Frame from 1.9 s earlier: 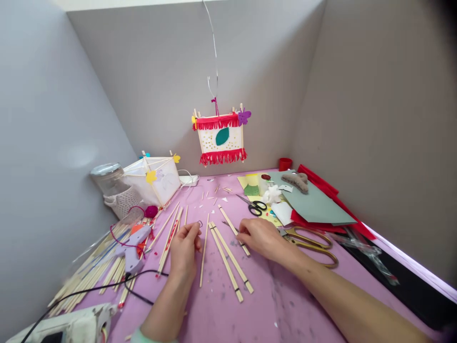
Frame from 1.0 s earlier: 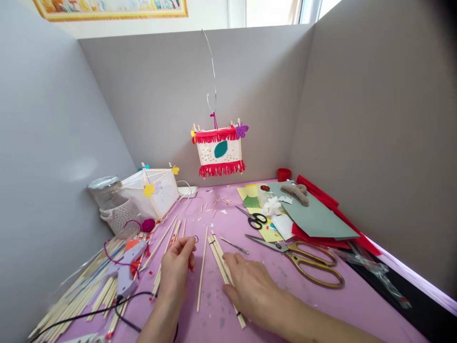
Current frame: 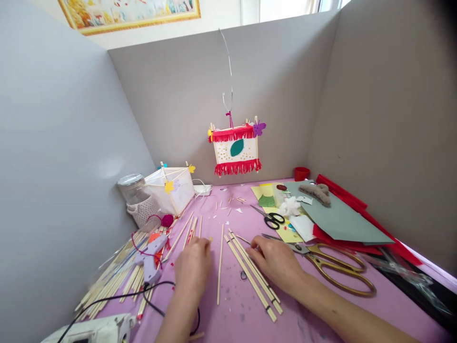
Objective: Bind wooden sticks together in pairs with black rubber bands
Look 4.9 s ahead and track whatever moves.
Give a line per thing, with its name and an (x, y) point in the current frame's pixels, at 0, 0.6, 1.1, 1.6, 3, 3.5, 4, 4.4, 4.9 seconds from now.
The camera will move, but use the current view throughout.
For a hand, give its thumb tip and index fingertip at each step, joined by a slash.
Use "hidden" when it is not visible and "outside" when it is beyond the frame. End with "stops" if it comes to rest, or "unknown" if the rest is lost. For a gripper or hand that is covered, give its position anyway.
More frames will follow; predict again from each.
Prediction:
pair of wooden sticks: (191, 232) (192, 228) (224, 229) (227, 228) (214, 249) (221, 262) (225, 279) (227, 251) (231, 237)
clear and red plastic wrapper: (191, 236) (192, 232) (225, 239) (229, 239) (239, 285) hidden hidden hidden hidden
left hand: (209, 248)/(213, 249) (191, 242)/(192, 244) (226, 241)/(227, 241) (224, 257)/(231, 253) (190, 224)/(202, 222) (188, 228)/(192, 228) (214, 229)/(216, 228) (224, 212)/(226, 216) (232, 221)/(235, 219)
right hand: (250, 246)/(253, 251) (252, 241)/(252, 248) (221, 223)/(225, 231) (224, 225)/(232, 234) (224, 265)/(237, 272) unknown

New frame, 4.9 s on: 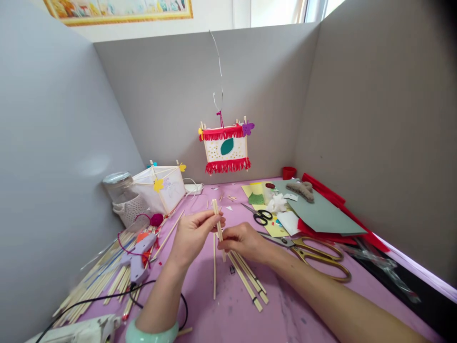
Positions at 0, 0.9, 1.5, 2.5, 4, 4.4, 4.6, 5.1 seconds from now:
pair of wooden sticks: (220, 231) (219, 229) (212, 247) (226, 249) (232, 253) (234, 249) (227, 247) (226, 245)
black rubber band: (232, 270) (232, 270) hidden (245, 223) (238, 228) (239, 229) (242, 225) (233, 236)
left hand: (221, 216)/(224, 214) (221, 218)/(224, 214) (210, 218)/(210, 219) (235, 237)/(237, 242) (242, 244)/(243, 253) (242, 240)/(242, 249) (236, 237)/(237, 242) (237, 239)/(236, 242)
right hand: (221, 247)/(221, 250) (219, 245)/(222, 253) (234, 266)/(229, 268) (244, 223)/(244, 229) (239, 228)/(238, 229) (240, 226)/(240, 229) (241, 225)/(241, 228) (237, 239)/(234, 241)

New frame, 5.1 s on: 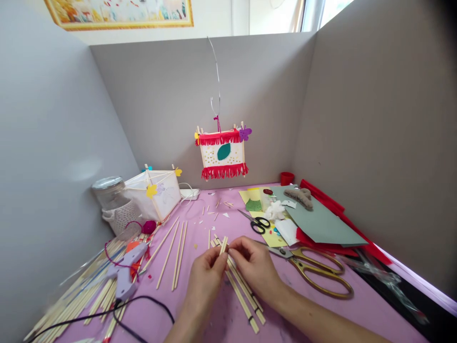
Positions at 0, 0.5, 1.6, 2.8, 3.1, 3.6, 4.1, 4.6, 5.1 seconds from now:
pair of wooden sticks: (221, 257) (214, 269) (226, 267) (239, 269) (226, 266) (219, 255) (238, 267) (225, 262) (223, 255)
black rubber band: (228, 248) (230, 246) (235, 250) (243, 263) (231, 259) (228, 246) (240, 263) (230, 254) (228, 245)
left hand: (232, 251)/(232, 253) (224, 246)/(220, 261) (237, 252)/(237, 264) (243, 266)/(250, 271) (238, 262)/(243, 256) (226, 248)/(227, 242) (238, 268)/(239, 259) (232, 257)/(234, 251) (227, 249)/(227, 244)
right hand: (232, 250)/(229, 253) (232, 246)/(232, 254) (238, 253)/(229, 250) (239, 250)/(244, 254) (236, 256)/(235, 263) (235, 248)/(239, 252) (243, 254)/(245, 254) (236, 255)/(234, 261) (234, 249)/(235, 253)

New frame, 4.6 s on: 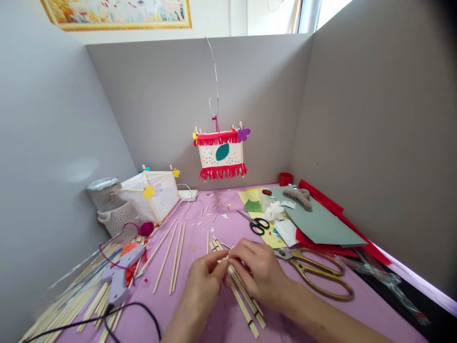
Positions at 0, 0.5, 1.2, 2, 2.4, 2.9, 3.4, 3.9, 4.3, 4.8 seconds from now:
pair of wooden sticks: (224, 264) (221, 258) (231, 264) (222, 262) (210, 277) (211, 265) (215, 266) (204, 283) (224, 288) (219, 299)
banded pair of wooden sticks: (239, 299) (239, 299) (239, 299) (239, 299) (239, 299) (239, 299) (239, 299) (239, 299) (239, 299) (225, 272)
banded pair of wooden sticks: (247, 293) (247, 293) (247, 293) (247, 293) (247, 293) (247, 293) (247, 293) (247, 293) (247, 293) (233, 255)
black rubber band: (228, 256) (226, 247) (235, 259) (225, 258) (208, 234) hidden hidden hidden hidden (209, 255)
left hand: (230, 259)/(232, 253) (225, 251)/(225, 246) (236, 261)/(236, 257) (231, 258)/(234, 251) (210, 241)/(207, 234) (206, 235)/(211, 234) (215, 238)/(218, 241) (193, 231)/(198, 233) (210, 246)/(213, 259) (201, 259)/(203, 263)
right hand: (235, 257)/(232, 263) (233, 250)/(233, 254) (239, 249)/(243, 250) (235, 254)/(234, 261) (210, 301)/(214, 305) (211, 276)/(212, 291) (213, 276)/(213, 292) (208, 305)/(210, 325) (227, 296)/(235, 314) (229, 283)/(234, 282)

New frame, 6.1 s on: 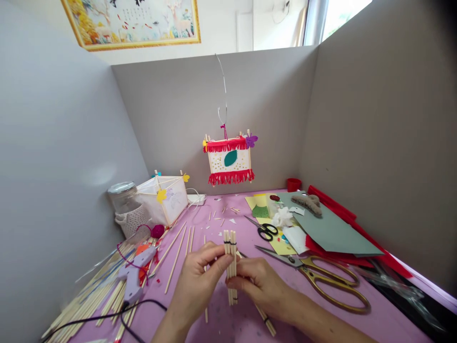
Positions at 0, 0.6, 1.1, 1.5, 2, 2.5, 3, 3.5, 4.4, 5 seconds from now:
black rubber band: (227, 242) (223, 235) hidden hidden hidden (222, 232) hidden hidden hidden hidden
left hand: (232, 256)/(236, 266) (230, 250)/(234, 242) (225, 232)/(227, 231) (230, 235)/(231, 233) (229, 237)/(231, 235) (219, 232)/(224, 229) (225, 233)/(227, 232) (226, 235)/(229, 234) (223, 232)/(227, 233) (226, 236)/(228, 235)
right hand: (229, 281)/(234, 294) (227, 278)/(221, 291) stops

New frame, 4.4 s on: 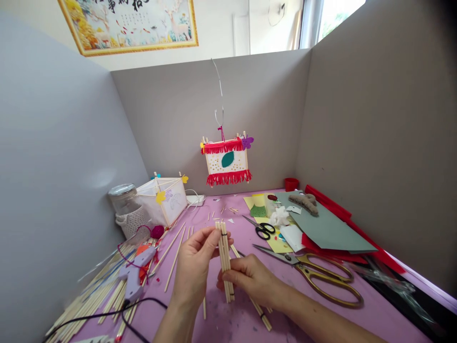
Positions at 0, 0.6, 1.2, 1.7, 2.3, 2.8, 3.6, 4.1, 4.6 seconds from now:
pair of wooden sticks: (223, 262) (223, 262) (222, 261) (224, 263) (221, 259) (204, 247) (209, 244) (225, 244) (234, 276)
banded pair of wooden sticks: (228, 262) (228, 262) (227, 261) (229, 262) (226, 259) (206, 243) (210, 239) (225, 239) (241, 270)
black rubber band: hidden hidden (218, 235) (220, 236) (218, 235) (175, 226) (181, 238) (195, 248) (243, 242)
left hand: (219, 231)/(223, 231) (222, 234)/(224, 234) (222, 236)/(225, 236) (225, 239)/(229, 239) (227, 243)/(230, 245) (189, 229)/(190, 228) (194, 239)/(191, 233) (192, 234)/(175, 221) (251, 266)/(246, 275)
right hand: (223, 274)/(219, 287) (224, 274)/(219, 287) (223, 272)/(219, 287) (224, 276)/(218, 288) (224, 273)/(219, 284) (225, 276)/(220, 264) (245, 238)/(247, 258) (253, 228)/(260, 245) (246, 236)/(255, 252)

